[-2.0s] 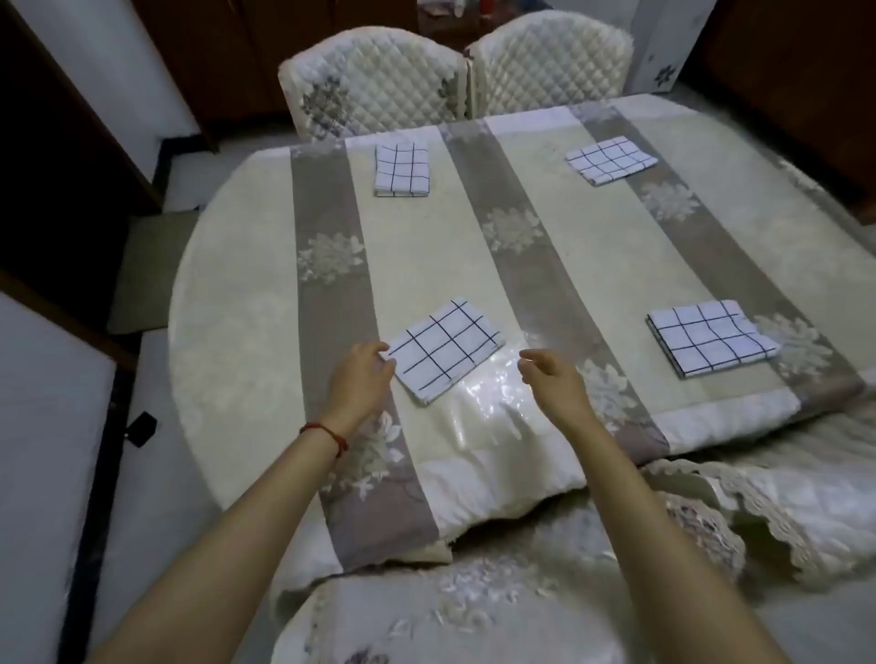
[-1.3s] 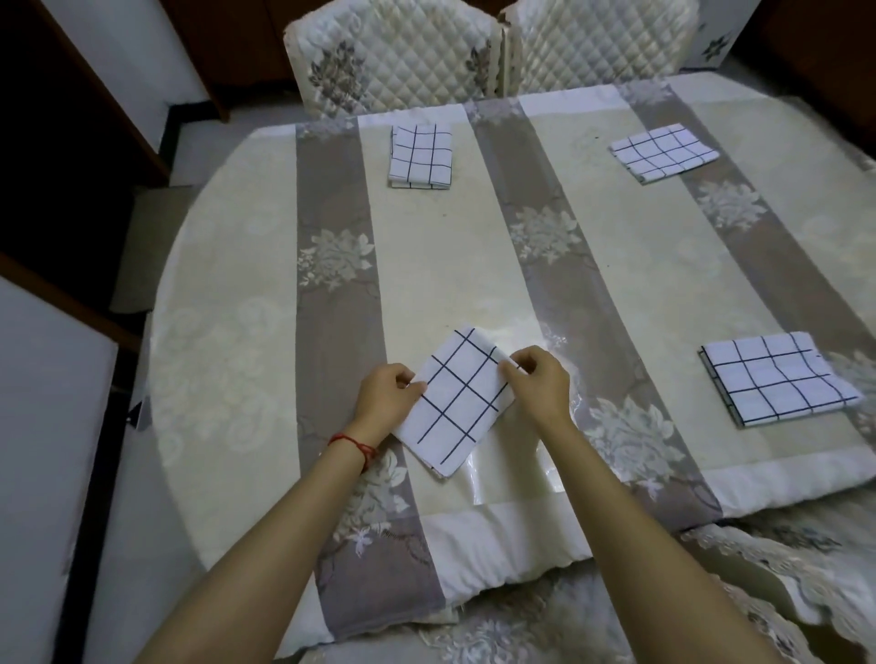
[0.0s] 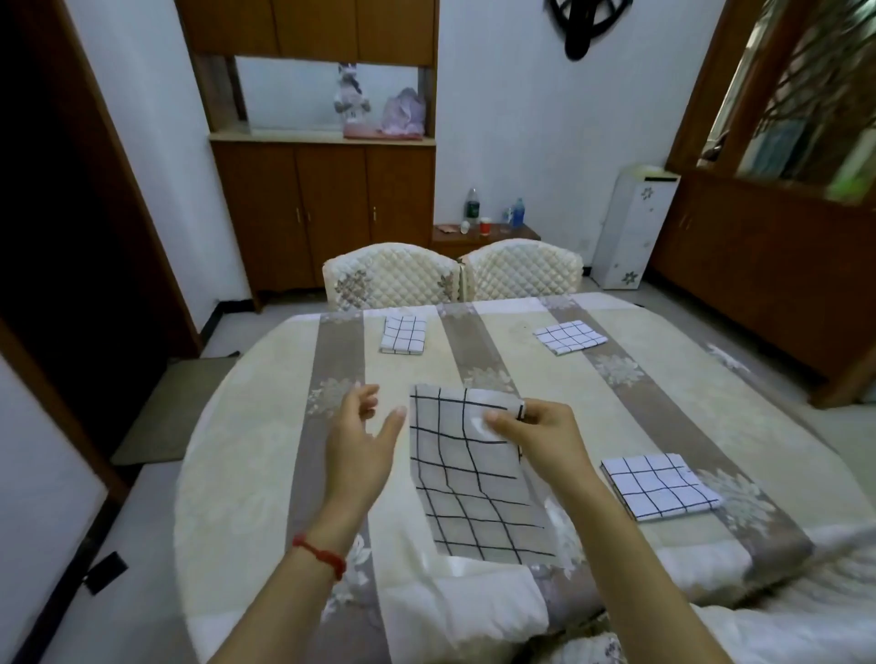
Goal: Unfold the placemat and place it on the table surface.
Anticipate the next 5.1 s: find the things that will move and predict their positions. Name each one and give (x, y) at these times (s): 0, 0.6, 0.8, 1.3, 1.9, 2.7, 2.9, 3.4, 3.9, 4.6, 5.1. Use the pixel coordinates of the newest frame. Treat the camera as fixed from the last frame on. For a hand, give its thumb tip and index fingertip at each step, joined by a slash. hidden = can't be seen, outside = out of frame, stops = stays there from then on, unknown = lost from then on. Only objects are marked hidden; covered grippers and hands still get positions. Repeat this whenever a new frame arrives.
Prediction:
white placemat with black grid: (476, 476) (476, 527) (459, 518) (436, 470) (517, 522) (491, 493) (489, 493) (493, 497) (499, 497) (473, 496) (470, 530)
left hand: (401, 405)/(384, 387) (461, 437)/(473, 435) (450, 434)/(462, 437) (325, 401)/(332, 404) (518, 417)/(521, 408) (480, 391)/(486, 402) (480, 392)/(485, 401) (501, 399)/(502, 379) (499, 397)/(498, 405) (486, 399)/(500, 415) (492, 392)/(507, 397)
right hand: (481, 413)/(499, 433) (469, 426)/(470, 452) (467, 431)/(480, 454) (550, 400)/(555, 413) (505, 403)/(523, 421) (514, 404)/(520, 413) (509, 407)/(518, 413) (506, 411)/(521, 419) (494, 411)/(498, 413) (510, 404)/(507, 396) (484, 399)/(490, 409)

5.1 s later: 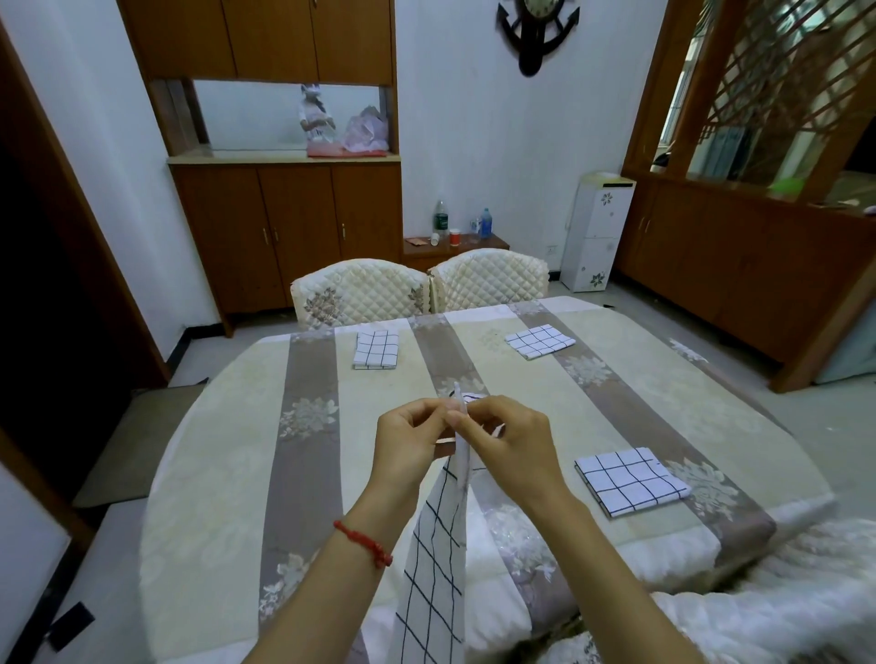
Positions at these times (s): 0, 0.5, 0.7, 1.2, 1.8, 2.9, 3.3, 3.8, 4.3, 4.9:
white placemat with black grid: (438, 541) (454, 471) (440, 450) (391, 371) (399, 415) (398, 494) (398, 491) (397, 489) (397, 499) (399, 499)
left hand: (455, 401)/(469, 405) (368, 385)/(379, 391) (317, 372)/(327, 376) (243, 302)/(248, 303) (223, 444)/(234, 444) (288, 509)/(276, 511) (282, 462)/(276, 475) (292, 424)/(290, 429) (282, 449)/(278, 455) (302, 450)/(288, 442)
right hand: (445, 409)/(454, 419) (505, 376)/(501, 390) (519, 350)/(519, 366) (507, 281)/(505, 289) (553, 418)/(552, 420) (494, 472)/(498, 462) (436, 484)/(445, 463) (438, 488)/(446, 468) stops

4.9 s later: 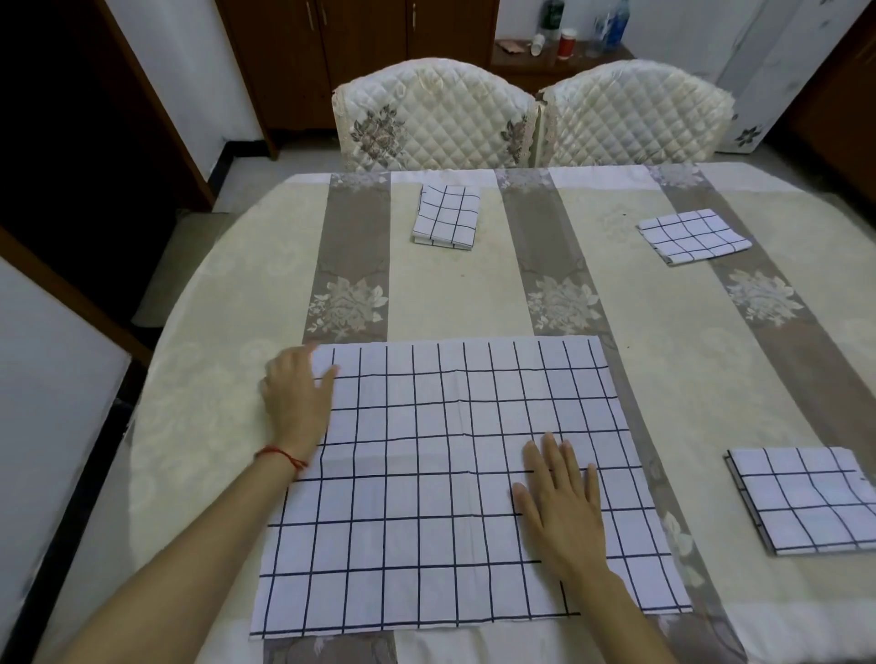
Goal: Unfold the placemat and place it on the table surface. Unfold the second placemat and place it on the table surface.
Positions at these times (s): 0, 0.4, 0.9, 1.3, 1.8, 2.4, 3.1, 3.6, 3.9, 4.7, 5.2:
white placemat with black grid: (808, 498) (808, 498) (808, 498) (808, 498) (808, 498) (808, 498) (807, 497) (812, 485) (860, 459) outside outside
left hand: (332, 367)/(315, 351) (447, 449)/(425, 420) (437, 456)/(409, 418) (437, 456)/(410, 420) (436, 456)/(410, 418) (439, 454)/(410, 419) (767, 510)/(757, 517) (748, 478)/(753, 486) (794, 420)/(807, 428) outside outside
right hand: (523, 480)/(535, 434) (480, 454)/(493, 413) (479, 460)/(495, 419) (452, 442)/(459, 412) (457, 434)/(468, 393) (652, 456)/(656, 437) (855, 490)/(875, 495) outside outside outside outside

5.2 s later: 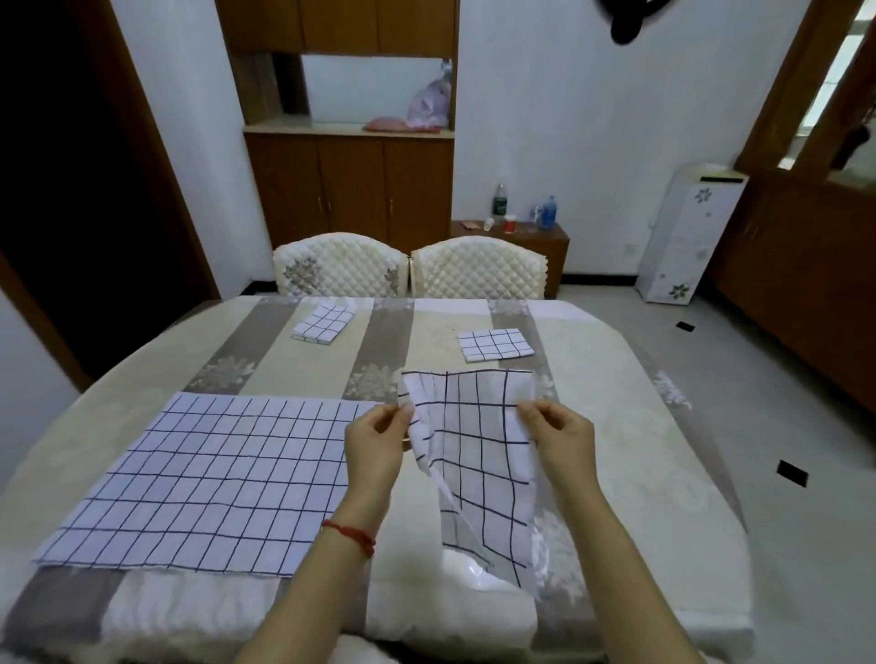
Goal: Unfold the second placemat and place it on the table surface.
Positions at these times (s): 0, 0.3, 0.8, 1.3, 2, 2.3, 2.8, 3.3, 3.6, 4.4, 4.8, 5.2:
white placemat with black grid: (482, 465) (498, 506) (563, 512) (522, 511) (507, 482) (492, 441) (507, 355) (507, 441) (504, 464) (496, 476) (501, 485) (507, 492)
left hand: (410, 400)/(417, 407) (438, 396)/(415, 362) (508, 396)/(506, 403) (477, 376)/(467, 383) (455, 406)/(464, 412) (390, 370)/(396, 372) (399, 290)/(402, 288) (411, 475)/(418, 472) (411, 510)/(422, 510) (441, 488)/(422, 466) (435, 506)/(418, 483) (437, 516)/(421, 485)
right hand: (517, 398)/(515, 407) (518, 403)/(518, 416) (539, 425)/(560, 452) (538, 410)/(577, 429) (523, 410)/(535, 418) (586, 366)/(599, 376) (666, 313)/(663, 314) (648, 514)/(630, 496) (648, 550)/(625, 536) (609, 496)/(639, 501) (625, 502)/(638, 517) (635, 514)/(649, 526)

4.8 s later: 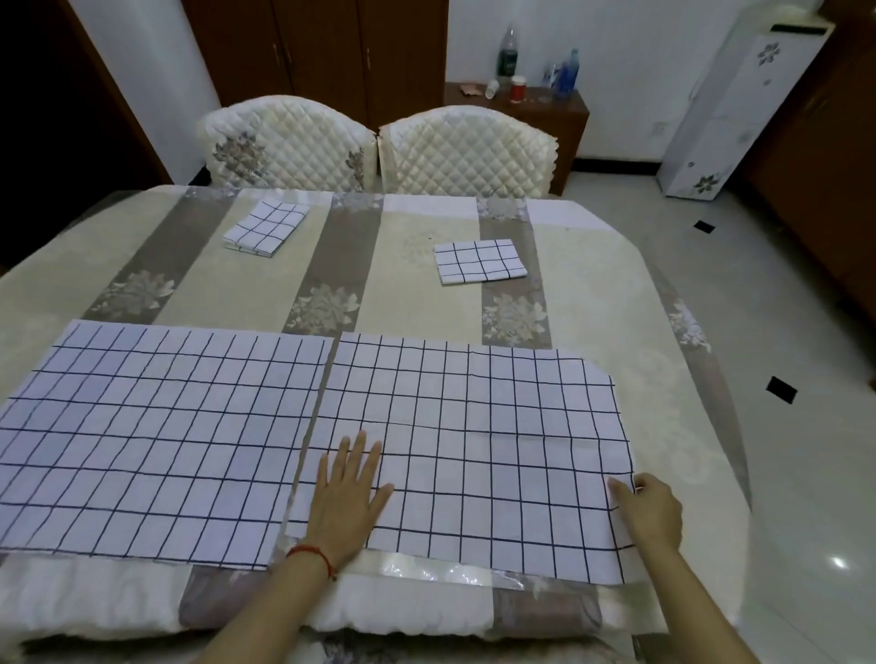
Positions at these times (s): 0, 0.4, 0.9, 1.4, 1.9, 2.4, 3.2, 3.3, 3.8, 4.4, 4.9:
left hand: (385, 477)/(369, 444) (387, 490)/(371, 450) (440, 457)/(426, 418) (466, 466)/(453, 429) (466, 465)/(453, 429) (466, 465)/(453, 429) (466, 465)/(453, 429) (466, 465)/(452, 430) (440, 477)/(424, 439) (429, 388)/(412, 361) (463, 472)/(451, 448)
right hand: (615, 479)/(628, 500) (624, 492)/(640, 513) (625, 447)/(646, 449) (588, 370)/(599, 361) (527, 401)/(524, 373) (589, 363)/(604, 349) (536, 411)/(546, 386) (577, 414)/(594, 394) (497, 437)/(507, 416) (496, 442)/(508, 410) (497, 439)/(511, 405)

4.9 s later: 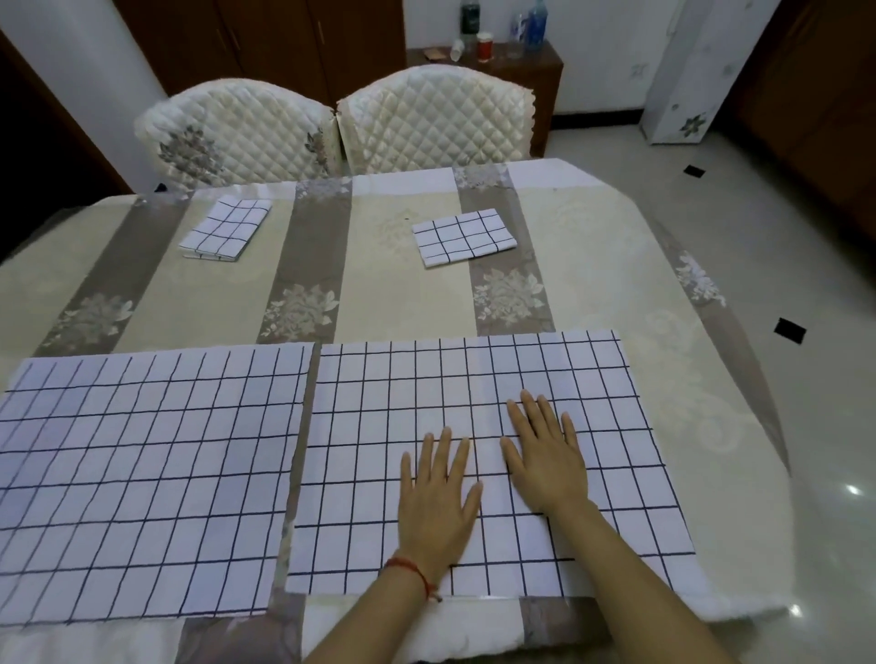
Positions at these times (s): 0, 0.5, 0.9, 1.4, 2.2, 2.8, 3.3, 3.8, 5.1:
left hand: (472, 475)/(457, 447) (634, 496)/(620, 455) outside outside (860, 364)/(843, 376) (766, 286)/(776, 296) (700, 171)/(701, 175) (706, 205)/(718, 196) (515, 192)/(505, 208)
right hand: (506, 435)/(517, 393) (781, 501)/(785, 466) outside outside outside outside (799, 177)/(790, 189) (686, 132)/(679, 144) (507, 144)/(500, 157)

